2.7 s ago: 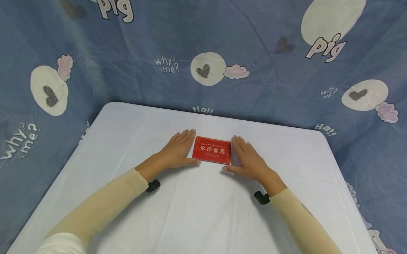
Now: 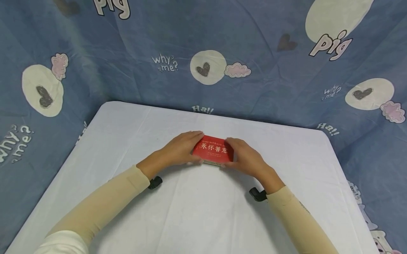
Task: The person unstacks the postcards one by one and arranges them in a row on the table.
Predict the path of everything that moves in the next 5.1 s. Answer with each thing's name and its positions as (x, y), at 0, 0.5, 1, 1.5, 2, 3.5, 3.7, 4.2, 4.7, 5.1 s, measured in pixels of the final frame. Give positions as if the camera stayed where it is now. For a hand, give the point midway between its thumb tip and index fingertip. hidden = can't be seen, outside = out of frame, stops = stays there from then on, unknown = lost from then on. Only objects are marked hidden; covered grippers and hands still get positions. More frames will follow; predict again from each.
red postcard with one line of large characters (永怀善意): (213, 150) (213, 143) (206, 134) (200, 126) (193, 121) (184, 123) stops
left hand: (197, 147) (196, 141) (190, 133) (184, 125) (177, 122) (170, 123) (170, 123) (170, 122) (178, 122) (187, 125)
right hand: (218, 153) (218, 146) (211, 136) (204, 128) (197, 124) (187, 127) (187, 127) (189, 125) (192, 124) (194, 130)

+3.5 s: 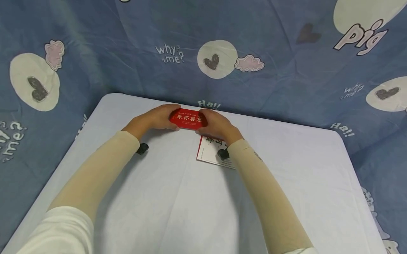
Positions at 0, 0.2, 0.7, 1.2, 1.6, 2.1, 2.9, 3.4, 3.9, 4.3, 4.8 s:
left hand: (174, 118) (174, 118) (174, 117) (182, 118) (192, 121) (201, 133) (205, 150) unknown
right hand: (192, 123) (191, 124) (194, 122) (198, 120) (200, 127) (202, 140) (219, 155) (221, 155) (221, 155) (222, 155) (227, 151)

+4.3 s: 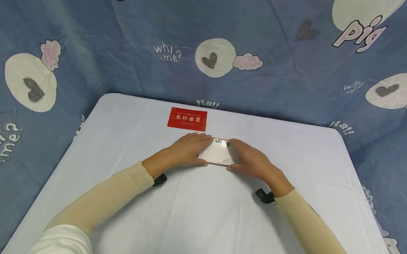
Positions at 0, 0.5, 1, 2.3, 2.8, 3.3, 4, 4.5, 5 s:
white postcard with black calligraphy: (219, 152) (221, 148) (226, 141) (233, 122) (231, 123) stops
left hand: (203, 151) (205, 147) (209, 141) (217, 123) (215, 125) (216, 126) (216, 125) (217, 125) (219, 129)
right hand: (222, 155) (226, 151) (231, 143) (236, 124) (233, 126) (232, 127) (233, 127) (234, 124) (229, 128)

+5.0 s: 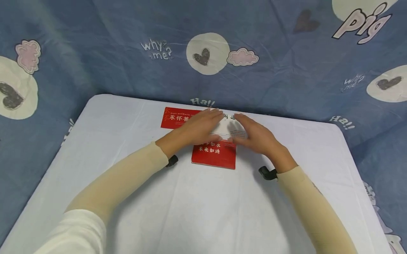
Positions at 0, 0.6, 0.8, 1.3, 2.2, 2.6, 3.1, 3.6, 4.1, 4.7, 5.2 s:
left hand: (215, 128) (216, 141) (214, 144) (208, 151) (204, 155) stops
right hand: (225, 128) (220, 142) (219, 146) (216, 155) stops

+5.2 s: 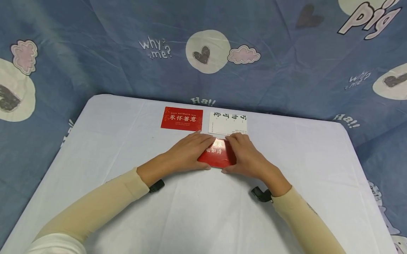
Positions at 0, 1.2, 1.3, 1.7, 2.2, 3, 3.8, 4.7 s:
red postcard with two lines of characters (当下如水 未来如诗): (216, 153) (222, 152) (223, 152) (229, 148) (239, 147) (257, 142) (270, 133) (270, 129)
left hand: (206, 154) (209, 153) (211, 153) (218, 150) (228, 149) (244, 143) (255, 134) (257, 131)
right hand: (218, 154) (224, 155) (225, 153) (230, 150) (239, 148) (255, 144) (265, 134) (266, 130)

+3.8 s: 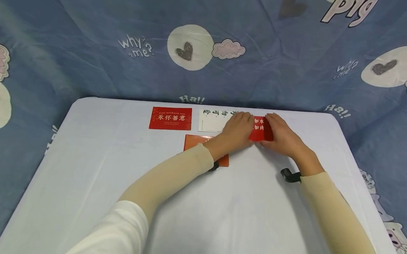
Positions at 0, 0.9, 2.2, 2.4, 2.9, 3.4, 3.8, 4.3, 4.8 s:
left hand: (246, 130) (248, 126) (249, 123) (247, 124) (238, 126) (226, 132) (217, 140) (201, 147) (191, 151)
right hand: (256, 130) (257, 125) (257, 124) (255, 125) (246, 129) (233, 137) (224, 145) (216, 152) (215, 153)

